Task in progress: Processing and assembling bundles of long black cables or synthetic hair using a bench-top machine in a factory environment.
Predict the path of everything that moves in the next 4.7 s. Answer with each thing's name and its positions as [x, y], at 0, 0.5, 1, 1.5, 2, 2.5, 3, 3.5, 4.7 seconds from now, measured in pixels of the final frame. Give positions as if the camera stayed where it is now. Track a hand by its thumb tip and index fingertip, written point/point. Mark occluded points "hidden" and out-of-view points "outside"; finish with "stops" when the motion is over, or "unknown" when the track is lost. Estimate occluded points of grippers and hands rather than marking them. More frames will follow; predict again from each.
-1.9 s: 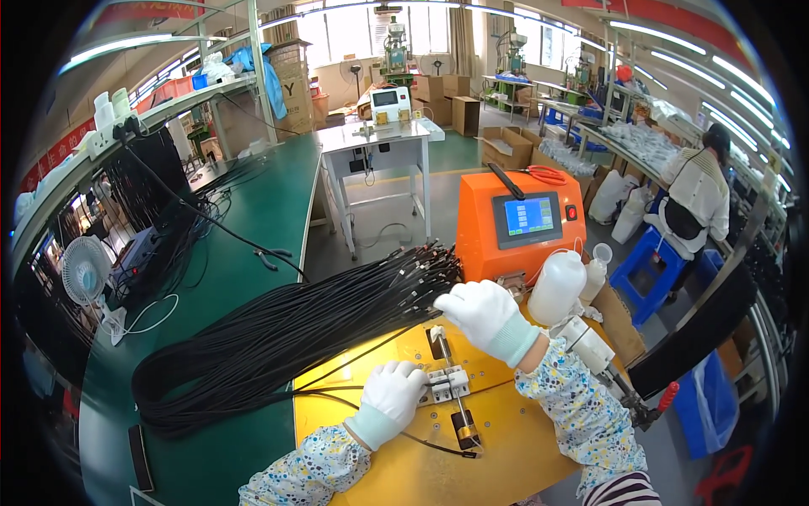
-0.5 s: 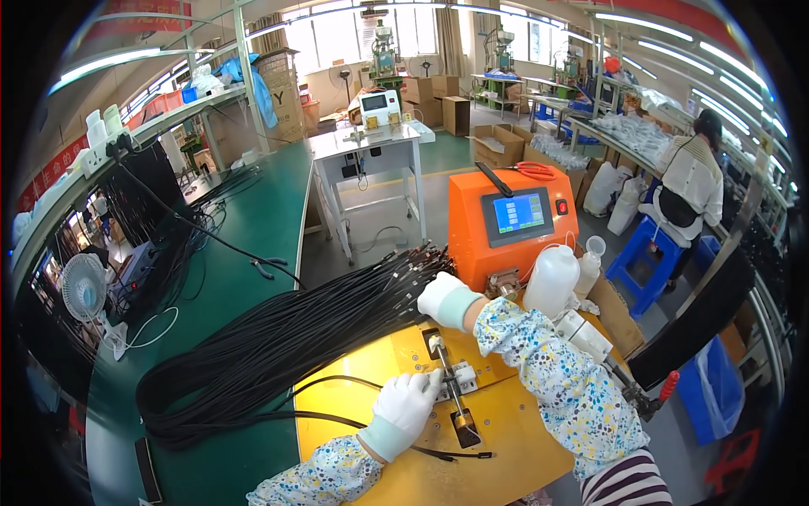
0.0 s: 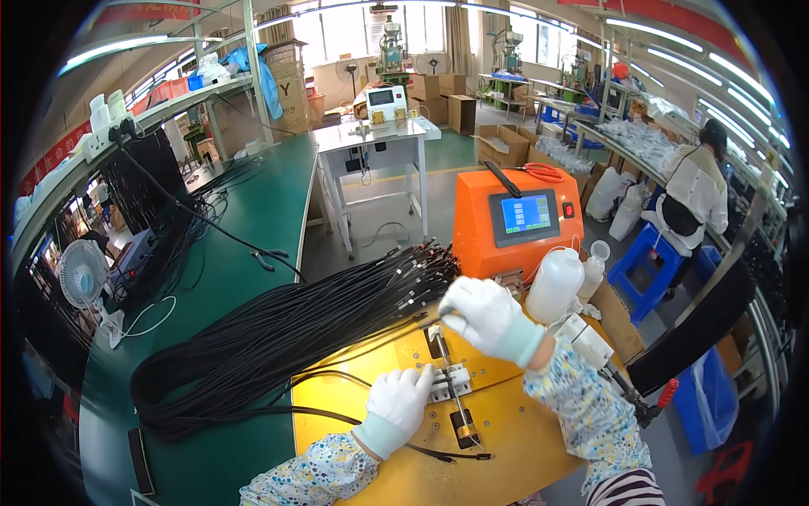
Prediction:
long black cable: [319, 373] [319, 371] [313, 421] [313, 421] [313, 421] [313, 421] [313, 421] hidden hidden
long black cable: [339, 361] [335, 375] [319, 396] [318, 399] [321, 376] [321, 374] [323, 360] [315, 421] [315, 421]
long black cable: hidden hidden hidden hidden hidden hidden [331, 378] [319, 394] [320, 395]
left hand: [420, 393]/[428, 373] [420, 398]/[422, 386] [435, 397]/[436, 388] [441, 393]/[446, 390] [420, 398]/[434, 375] [424, 396]/[441, 373] [418, 389]/[421, 375] [437, 411]/[441, 395] [420, 401]/[435, 376]
right hand: [446, 321]/[447, 313] [467, 351]/[469, 345] [464, 384]/[464, 378] [459, 389]/[460, 383] [443, 351]/[444, 348] [415, 312]/[418, 312] [450, 350]/[445, 341] [455, 397]/[450, 387] [434, 341]/[437, 338]

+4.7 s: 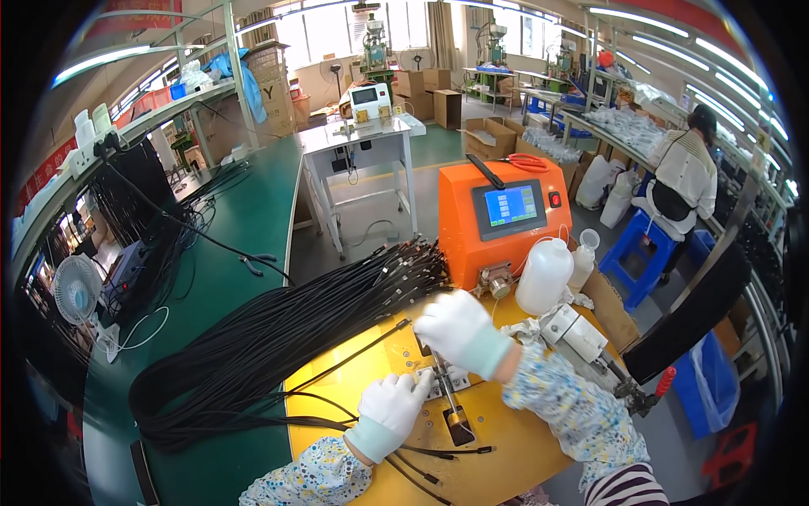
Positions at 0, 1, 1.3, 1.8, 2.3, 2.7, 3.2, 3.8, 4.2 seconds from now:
long black cable: [313, 396] [311, 395] [309, 417] [309, 417] hidden hidden hidden hidden hidden
long black cable: [326, 371] [321, 391] [311, 395] stops
left hand: [414, 399]/[428, 373] [414, 392]/[416, 372] [431, 387]/[431, 370] [438, 402]/[439, 392] [419, 391]/[432, 372] [420, 394]/[435, 372] [419, 392]/[433, 369] [421, 408]/[428, 395] [423, 393]/[436, 370]
right hand: [425, 337]/[428, 335] [438, 347]/[434, 339] [453, 376]/[453, 367] [444, 398]/[445, 387] [451, 374]/[455, 368] [412, 299]/[413, 297] [444, 330]/[441, 325] [456, 372]/[455, 367] [448, 338]/[446, 335]

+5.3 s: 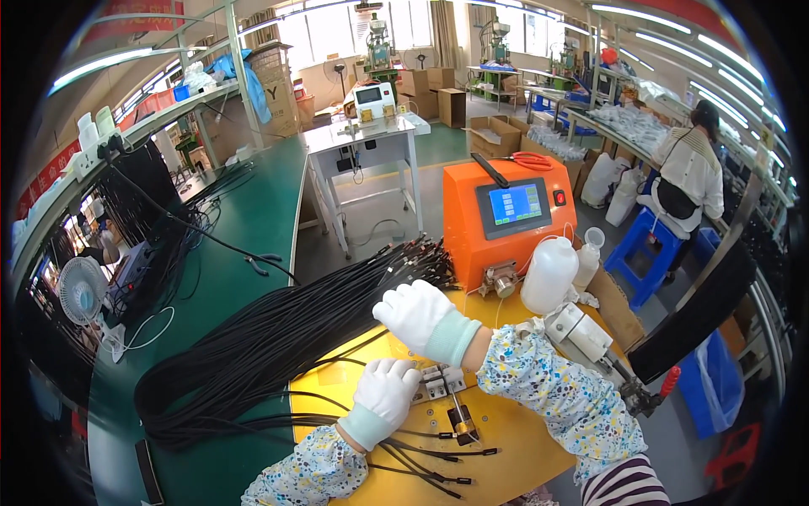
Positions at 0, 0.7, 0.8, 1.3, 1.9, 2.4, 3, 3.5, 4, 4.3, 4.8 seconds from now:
long black cable: [341, 354] [328, 412] [328, 411] [327, 404] [329, 401] [326, 398] hidden hidden hidden hidden hidden
long black cable: hidden [353, 396] [353, 396] [353, 396] [342, 381] [337, 385] [324, 416] stops
left hand: [414, 386]/[421, 372] [434, 396]/[434, 385] [434, 398]/[434, 387] [424, 390]/[437, 369] [428, 394]/[442, 368] [420, 394]/[432, 370] [440, 409]/[440, 382] [436, 392]/[436, 379] [420, 393]/[432, 371] stops
right hand: [395, 321]/[388, 316] [444, 391]/[441, 381] [443, 392]/[441, 381] [454, 374]/[456, 369] [407, 326]/[412, 325] [442, 349]/[442, 342] [450, 392]/[456, 382] [455, 376]/[453, 376] [451, 363]/[453, 356] [396, 320]/[396, 316] [390, 320]/[392, 317]

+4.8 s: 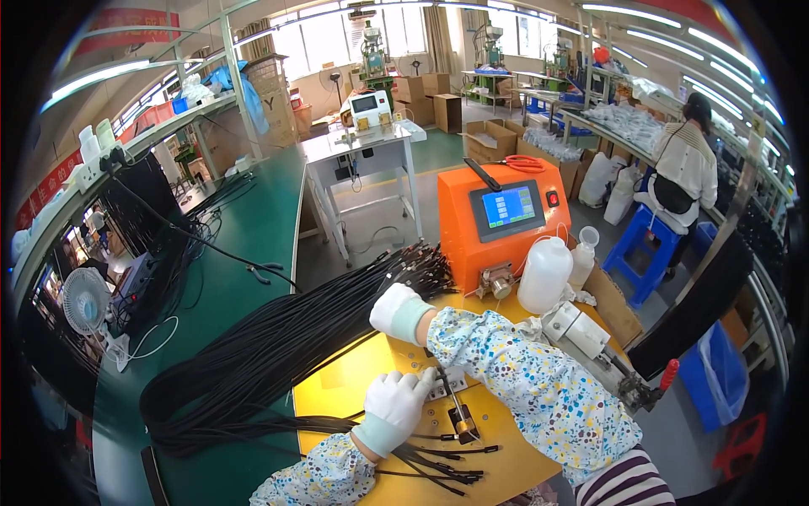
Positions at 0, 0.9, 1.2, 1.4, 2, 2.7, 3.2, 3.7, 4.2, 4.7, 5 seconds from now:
long black cable: hidden [326, 369] [329, 410] [332, 413] [329, 394] [326, 390] [325, 396] hidden hidden hidden hidden
long black cable: hidden hidden [337, 365] [337, 365] [337, 365] [336, 353] [334, 384] [327, 397] [326, 398] [325, 384] [327, 382]
left hand: [419, 393]/[431, 372] [419, 363]/[421, 348] [436, 395]/[436, 382] [439, 399]/[442, 385] [423, 396]/[434, 371] [418, 397]/[430, 372] [413, 398]/[424, 375] [419, 395]/[434, 371] [425, 403]/[433, 371] [418, 393]/[431, 373] [418, 396]/[433, 376]
right hand: [391, 324]/[393, 320] [433, 334]/[434, 326] [451, 389]/[452, 377] [445, 394]/[446, 383] [440, 346]/[443, 342] [403, 317]/[400, 313] [443, 346]/[446, 339] [460, 364]/[456, 359] [379, 310]/[381, 303] [397, 300]/[391, 295] [450, 308]/[442, 300]

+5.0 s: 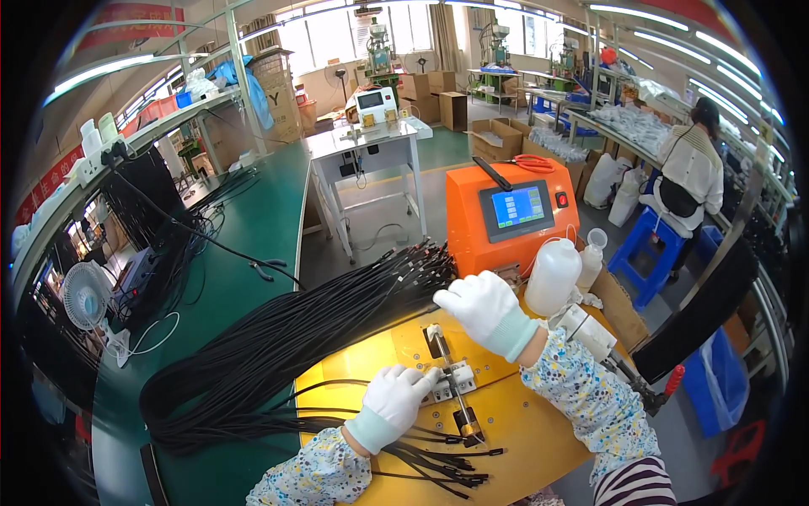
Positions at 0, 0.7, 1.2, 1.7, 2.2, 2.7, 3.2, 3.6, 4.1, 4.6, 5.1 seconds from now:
long black cable: [348, 340] [330, 376] [334, 374] [333, 363] [328, 398] hidden hidden hidden hidden hidden hidden
long black cable: hidden hidden hidden [345, 344] [338, 386] [328, 395] [328, 396] [325, 386] [323, 394] hidden hidden
long black cable: hidden hidden hidden hidden hidden hidden hidden [342, 335] [364, 334] [357, 355] [358, 356]
left hand: [420, 397]/[436, 377] [422, 396]/[440, 374] [425, 396]/[442, 374] [418, 392]/[432, 370] [424, 435]/[437, 421] [424, 400]/[439, 377] [434, 428]/[438, 378] [419, 395]/[427, 373] [416, 408]/[425, 388] [442, 401]/[442, 388] [445, 408]/[445, 397]
right hand: [454, 309]/[447, 301] [462, 368]/[463, 366] [384, 306]/[386, 301] [406, 332]/[402, 325] [445, 353]/[447, 345] [460, 365]/[462, 362] [392, 306]/[392, 296] [407, 309]/[403, 305] [489, 335]/[482, 330] [456, 394]/[453, 385] [454, 401]/[456, 391]

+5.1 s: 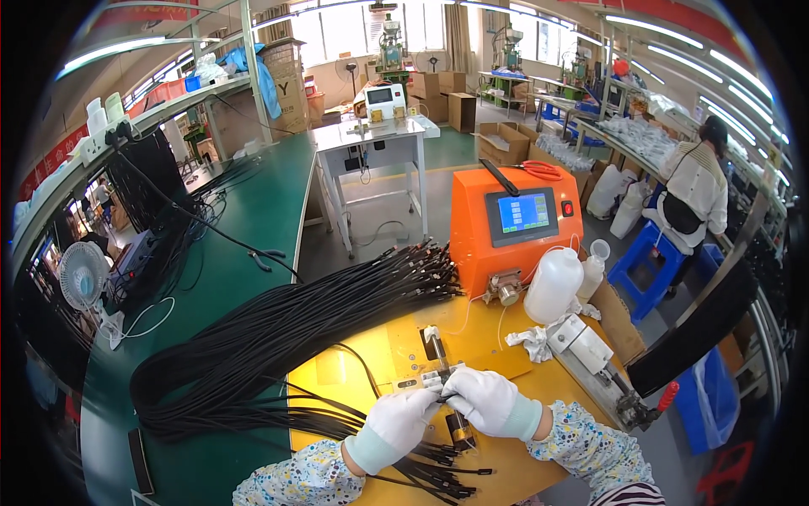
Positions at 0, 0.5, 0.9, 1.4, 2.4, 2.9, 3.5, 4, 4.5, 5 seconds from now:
long black cable: [354, 353] [358, 346] [367, 336] [372, 338] hidden hidden hidden hidden hidden hidden
long black cable: hidden hidden hidden hidden [370, 367] [370, 367] [370, 367] [352, 359] [362, 364] [358, 358]
left hand: [439, 411]/[440, 399] [433, 395]/[440, 373] [421, 399]/[433, 376] [423, 400]/[438, 376] [436, 395]/[436, 373] [434, 399]/[433, 388] [417, 398]/[432, 374] [416, 398]/[432, 373] [419, 388]/[427, 365] [442, 406]/[442, 381]
right hand: [449, 404]/[451, 394] [460, 382]/[459, 376] [458, 381]/[458, 375] [400, 300]/[399, 298] [447, 392]/[437, 383] [454, 385]/[450, 384] [441, 320]/[446, 319] [430, 279]/[428, 276] [515, 323]/[508, 310] [448, 402]/[440, 392]

